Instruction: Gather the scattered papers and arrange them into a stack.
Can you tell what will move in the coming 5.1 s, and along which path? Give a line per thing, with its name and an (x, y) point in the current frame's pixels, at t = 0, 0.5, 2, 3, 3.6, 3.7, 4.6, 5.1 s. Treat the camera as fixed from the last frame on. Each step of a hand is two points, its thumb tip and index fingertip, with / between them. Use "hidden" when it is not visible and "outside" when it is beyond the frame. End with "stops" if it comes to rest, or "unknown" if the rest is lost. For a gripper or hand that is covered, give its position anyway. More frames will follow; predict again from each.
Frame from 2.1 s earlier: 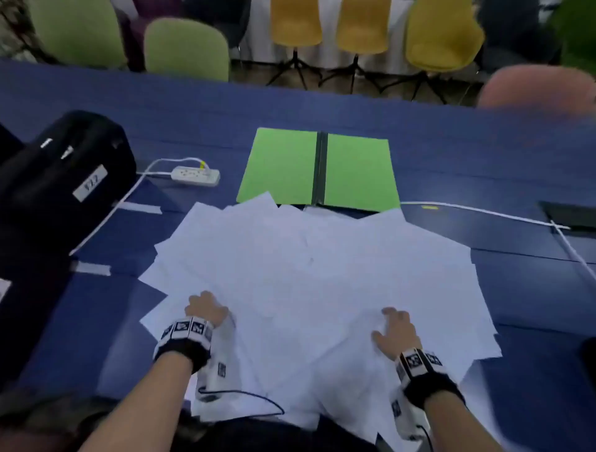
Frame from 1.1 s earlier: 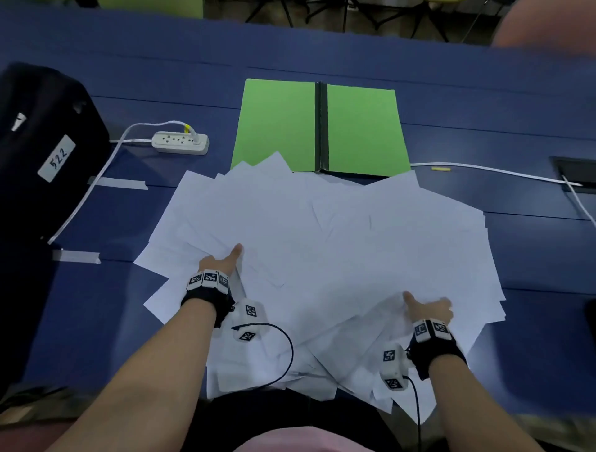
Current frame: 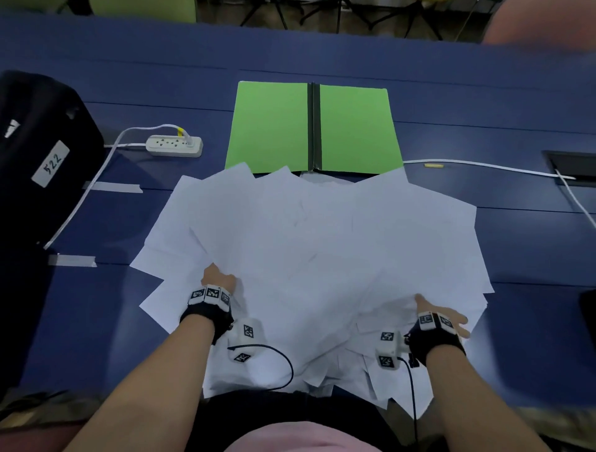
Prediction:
white paper sheets: (313, 272) (311, 276) (301, 266) (307, 278) (309, 276) (310, 277) (312, 272) (309, 264)
left hand: (228, 278)/(224, 279) (219, 277)/(209, 274) (217, 279)/(205, 287) (245, 282)/(235, 274) (252, 287)/(239, 277) (253, 287)/(240, 278) (254, 288)/(240, 279) (252, 277)/(243, 278)
right hand: (418, 299)/(457, 322) (413, 316)/(411, 310) (346, 276)/(356, 275) (419, 312)/(466, 305) (421, 297)/(456, 316) (427, 294)/(459, 314) (476, 259)/(474, 230) (383, 248)/(388, 235)

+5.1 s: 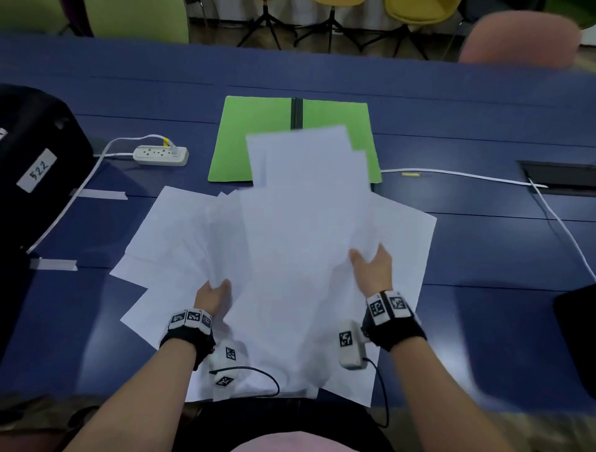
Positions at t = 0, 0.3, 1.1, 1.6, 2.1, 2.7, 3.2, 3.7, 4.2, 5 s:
white paper sheets: (284, 267) (279, 282) (273, 279) (268, 279) (269, 280) (279, 259) (264, 257) (264, 277) (270, 277) (277, 279)
left hand: (228, 280)/(221, 282) (236, 263)/(223, 277) (231, 289)/(224, 287) (230, 291)/(225, 287) (230, 291)/(224, 291) (221, 286)/(211, 286) (222, 284)/(215, 283) (226, 297)/(222, 299) (232, 272)/(234, 274) (192, 288)/(151, 297)
right hand: (353, 250)/(360, 238) (343, 299)/(362, 286) (389, 292)/(406, 287) (355, 287)/(369, 285) (354, 290)/(359, 293) (414, 211)/(419, 206) (335, 215)/(341, 224) (322, 282)/(348, 268) (335, 290)/(351, 291) (336, 293)/(348, 292)

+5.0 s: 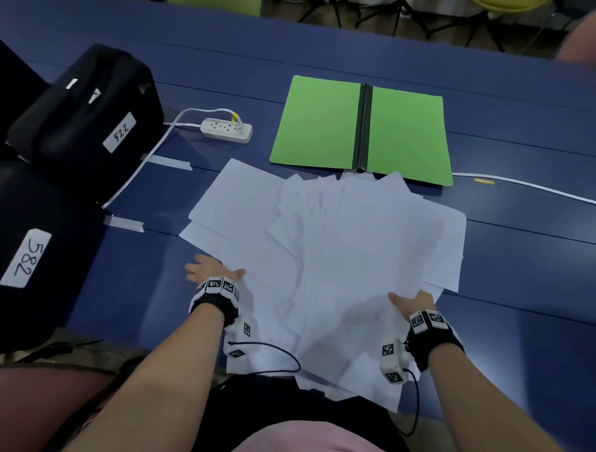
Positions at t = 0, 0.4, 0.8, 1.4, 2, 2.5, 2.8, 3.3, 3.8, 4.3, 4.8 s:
white paper sheets: (331, 270) (329, 269) (328, 269) (328, 268) (329, 265) (329, 256) (336, 254) (347, 267) (346, 276) stops
left hand: (247, 266)/(209, 269) (240, 270)/(229, 264) (253, 263)/(225, 263) (224, 232)/(215, 242) (246, 227)/(231, 234) (240, 168)/(233, 162) (262, 116)/(256, 102) (309, 213)/(308, 220) (288, 247)/(285, 251) (316, 286)/(316, 283) (309, 287)/(305, 277)
right hand: (391, 295)/(401, 295) (390, 294)/(402, 296) (389, 296)/(402, 297) (389, 295)/(403, 298) (390, 295)/(406, 298) (389, 294)/(401, 296) (390, 296)/(405, 298) (397, 281)/(397, 295) (403, 295)/(408, 298) (393, 280)/(405, 285) (389, 284)/(397, 289)

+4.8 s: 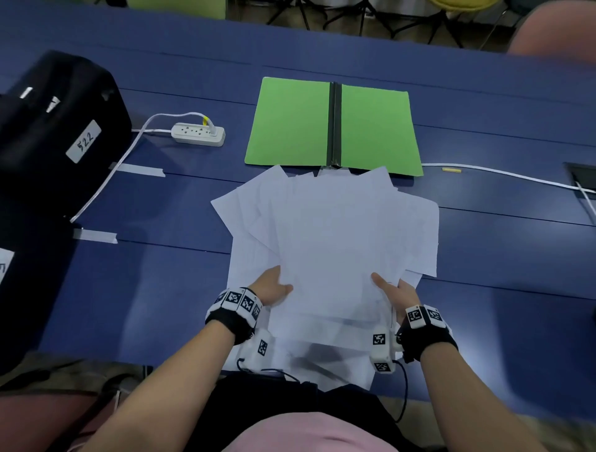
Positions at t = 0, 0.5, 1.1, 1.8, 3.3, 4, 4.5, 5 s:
white paper sheets: (326, 267) (327, 269) (328, 269) (326, 255) (336, 273) (323, 271) (324, 262) (310, 266)
left hand: (292, 284)/(288, 275) (252, 274)/(235, 276) (262, 262)/(254, 260) (215, 188)/(216, 181) (253, 258)/(257, 257) (261, 268)/(251, 264) (255, 268)/(243, 266) (233, 257)/(240, 263)
right hand: (370, 274)/(378, 279) (379, 294)/(384, 287) (385, 294)/(399, 293) (383, 298)/(393, 296) (375, 291)/(383, 283) (403, 270)/(427, 274) (430, 266)/(430, 260) (443, 281)/(439, 276)

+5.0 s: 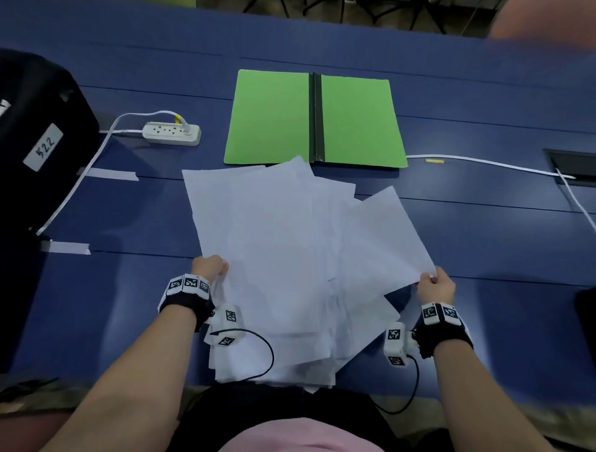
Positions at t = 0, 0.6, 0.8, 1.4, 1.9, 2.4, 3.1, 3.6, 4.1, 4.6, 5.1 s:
white paper sheets: (293, 268) (296, 272) (300, 269) (304, 273) (308, 271) (307, 267) (305, 275) (306, 272) (306, 272) (294, 266) (298, 267)
left hand: (213, 263)/(222, 269) (223, 269)/(223, 265) (230, 262)/(223, 261) (224, 268)/(221, 270) (234, 268)/(229, 264) (235, 272)/(228, 273) (240, 267)/(238, 269) (256, 274)/(247, 267) (256, 261)/(242, 260) (247, 268)/(236, 265) (256, 263)/(244, 258)
right hand: (428, 276)/(423, 272) (397, 281)/(400, 280) (385, 278)/(382, 279) (373, 281)/(380, 277) (404, 239)/(411, 230) (391, 162)/(390, 151) (336, 239)/(356, 222) (346, 237)/(365, 227) (372, 272)/(411, 273) (363, 271)/(372, 272) (351, 259)/(366, 274)

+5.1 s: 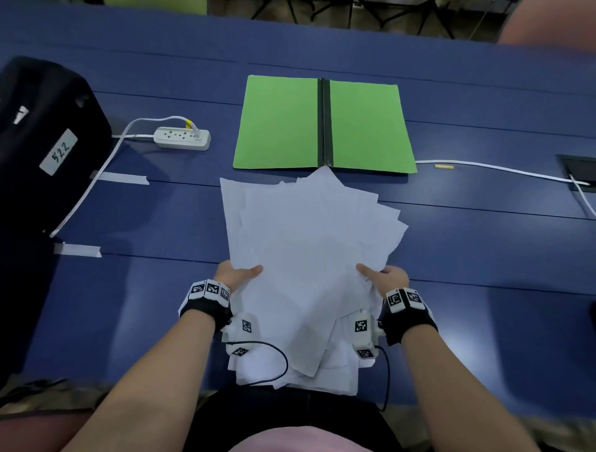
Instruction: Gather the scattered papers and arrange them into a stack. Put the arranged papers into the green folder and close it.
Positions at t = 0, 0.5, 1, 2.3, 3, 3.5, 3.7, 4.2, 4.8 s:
white paper sheets: (305, 272) (301, 270) (306, 272) (325, 225) (348, 153) (345, 149) (342, 158) (337, 131) (346, 145)
left hand: (264, 267)/(252, 262) (255, 280)/(248, 273) (259, 277)/(247, 271) (282, 247)/(267, 242) (296, 224)/(287, 203) (282, 180)/(276, 172) (285, 204)/(280, 173) (288, 181)/(281, 155) (287, 181)/(276, 169)
right hand: (359, 265)/(374, 280) (354, 270)/(383, 263) (351, 251)/(356, 260) (359, 249)/(371, 250) (380, 216)/(384, 214) (381, 204)/(382, 204) (378, 210)/(381, 202) (372, 200)/(382, 190) (393, 207)/(399, 199)

